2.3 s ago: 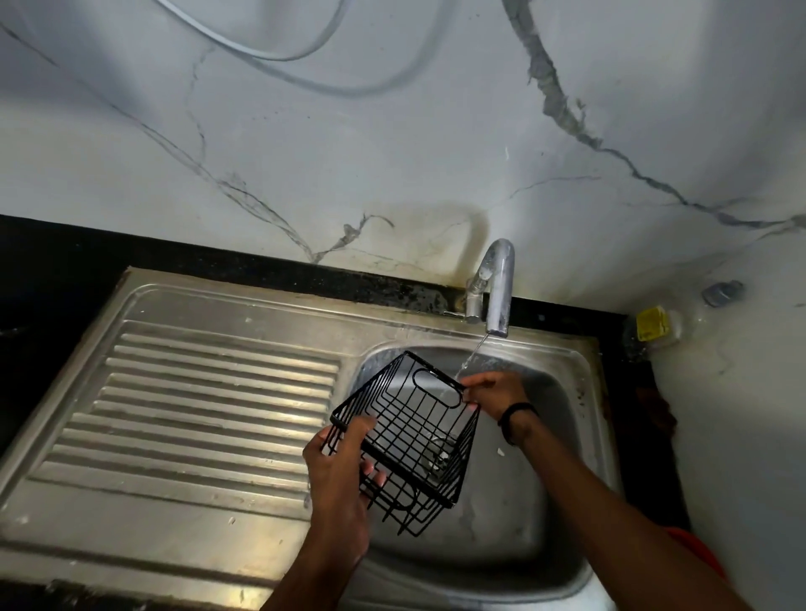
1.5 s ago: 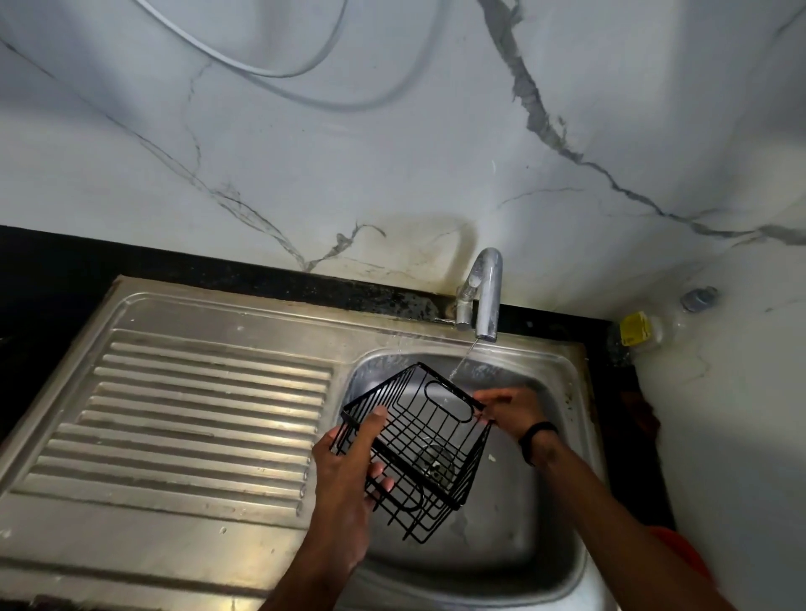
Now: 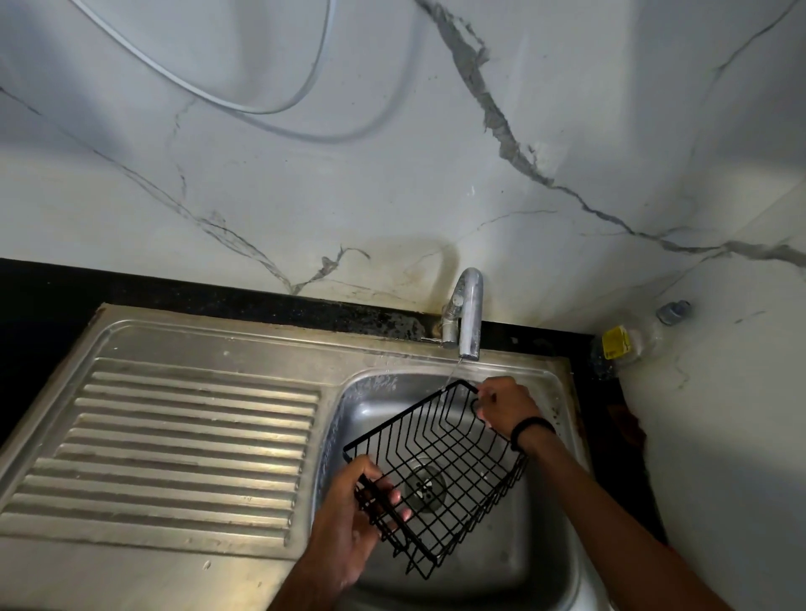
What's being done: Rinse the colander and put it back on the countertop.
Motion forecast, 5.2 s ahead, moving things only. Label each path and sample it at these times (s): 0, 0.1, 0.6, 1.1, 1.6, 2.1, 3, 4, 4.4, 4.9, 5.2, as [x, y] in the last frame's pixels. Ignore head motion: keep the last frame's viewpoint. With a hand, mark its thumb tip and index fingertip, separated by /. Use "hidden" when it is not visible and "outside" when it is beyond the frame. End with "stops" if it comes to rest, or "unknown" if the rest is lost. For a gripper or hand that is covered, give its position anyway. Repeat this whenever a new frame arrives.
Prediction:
black wire basket colander: [436, 474] [435, 469] [451, 461] [462, 449] [481, 446] [476, 437] [437, 442] [426, 441] [444, 432] [464, 427] [491, 433]
left hand: [394, 477]/[386, 477] [378, 466]/[381, 466] [408, 449]/[394, 431] [461, 361]/[462, 370] [478, 390]/[476, 393] [402, 395]/[409, 403] [386, 394]/[367, 410] [429, 504]/[362, 447] [385, 431]/[389, 451] [486, 335]/[471, 369] [463, 399]/[457, 380]
right hand: [481, 396]/[478, 410] [482, 383]/[479, 398] [489, 366]/[486, 381] [472, 366]/[462, 362] [522, 392]/[523, 373] [557, 387]/[553, 395] [494, 462]/[503, 422] [453, 356]/[472, 395] [408, 400]/[458, 397] [493, 366]/[517, 414] [535, 381]/[550, 442]

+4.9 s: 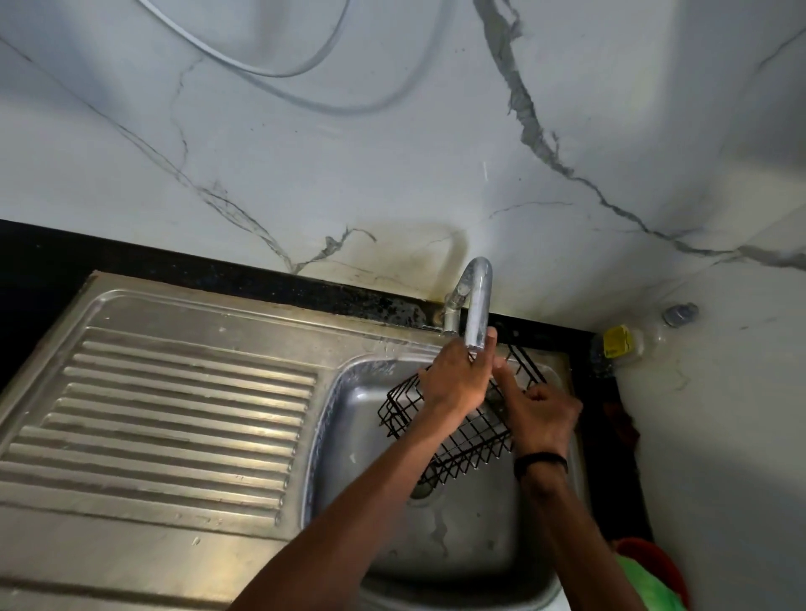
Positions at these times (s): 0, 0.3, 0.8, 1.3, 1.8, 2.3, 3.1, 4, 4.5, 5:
black wire basket colander: [463, 418] [490, 425] [441, 420] [483, 433] [489, 447] [480, 420] [439, 420] [414, 417] [474, 437] [465, 429]
left hand: [492, 326]/[472, 360] [464, 390]/[457, 371] [375, 374]/[363, 402] [410, 371]/[400, 385] [408, 402]/[397, 385] [407, 414]/[409, 419] [390, 386]/[374, 372] [370, 381]/[353, 397] [455, 355]/[429, 398] [468, 344]/[438, 329]
right hand: [498, 359]/[518, 408] [539, 376]/[549, 437] [534, 370]/[521, 405] [595, 444]/[560, 442] [562, 471]/[561, 473] [538, 421]/[534, 430] [466, 336]/[446, 341] [450, 470]/[464, 472] [519, 431]/[518, 472] [517, 402]/[502, 440]

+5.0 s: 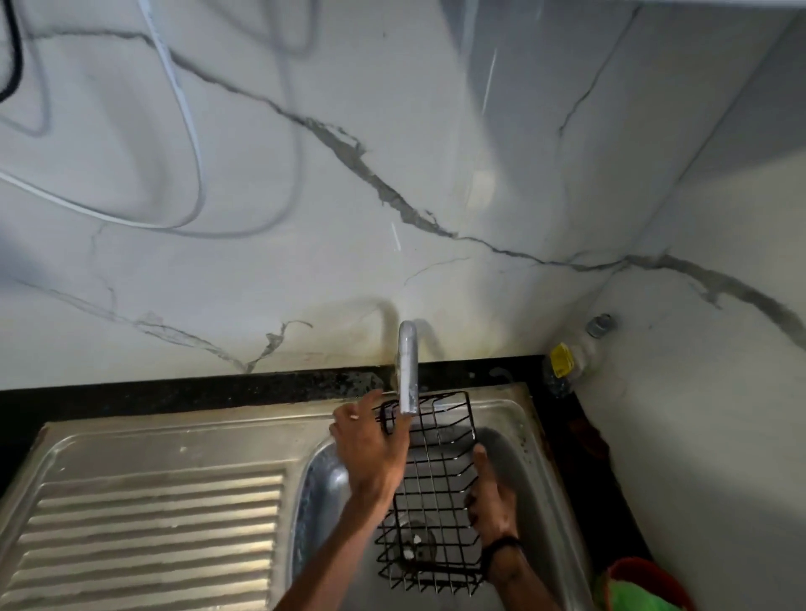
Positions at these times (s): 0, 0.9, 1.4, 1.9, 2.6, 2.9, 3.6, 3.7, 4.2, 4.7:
black wire basket colander: [431, 491] [413, 479] [437, 473] [469, 518] outside outside [441, 587] [445, 579] [443, 609] outside
left hand: [410, 407]/[386, 397] [361, 401]/[367, 413] [390, 385]/[397, 379] [392, 451]/[406, 452] [412, 605]/[397, 598] [404, 594]/[398, 555] [387, 548]/[369, 506] [398, 569]/[362, 498] outside/[361, 530] [381, 593]/[352, 545]
right hand: [476, 448]/[472, 492] [453, 422]/[448, 441] [483, 423]/[477, 443] [530, 446]/[507, 467] [546, 487]/[499, 508] outside/[459, 468] [482, 568]/[523, 475] [493, 577]/[534, 476] [495, 599]/[523, 512] [479, 578]/[513, 510]

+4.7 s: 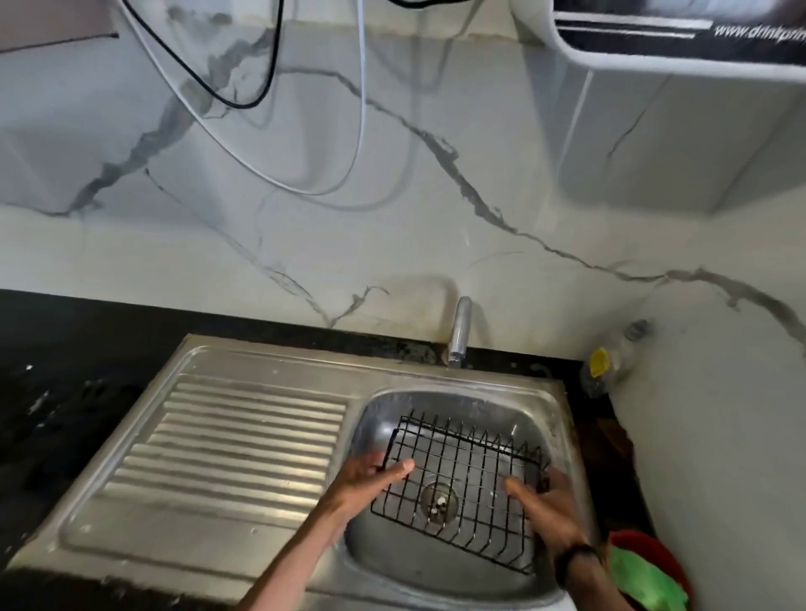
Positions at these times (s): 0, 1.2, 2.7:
black wire basket colander: [461, 490] [114, 427] [86, 446]
left hand: [417, 469]/[397, 448] [128, 474]/[131, 528] [174, 450]/[168, 452]
right hand: [494, 491]/[531, 458] [160, 374]/[193, 364] [271, 398]/[283, 403]

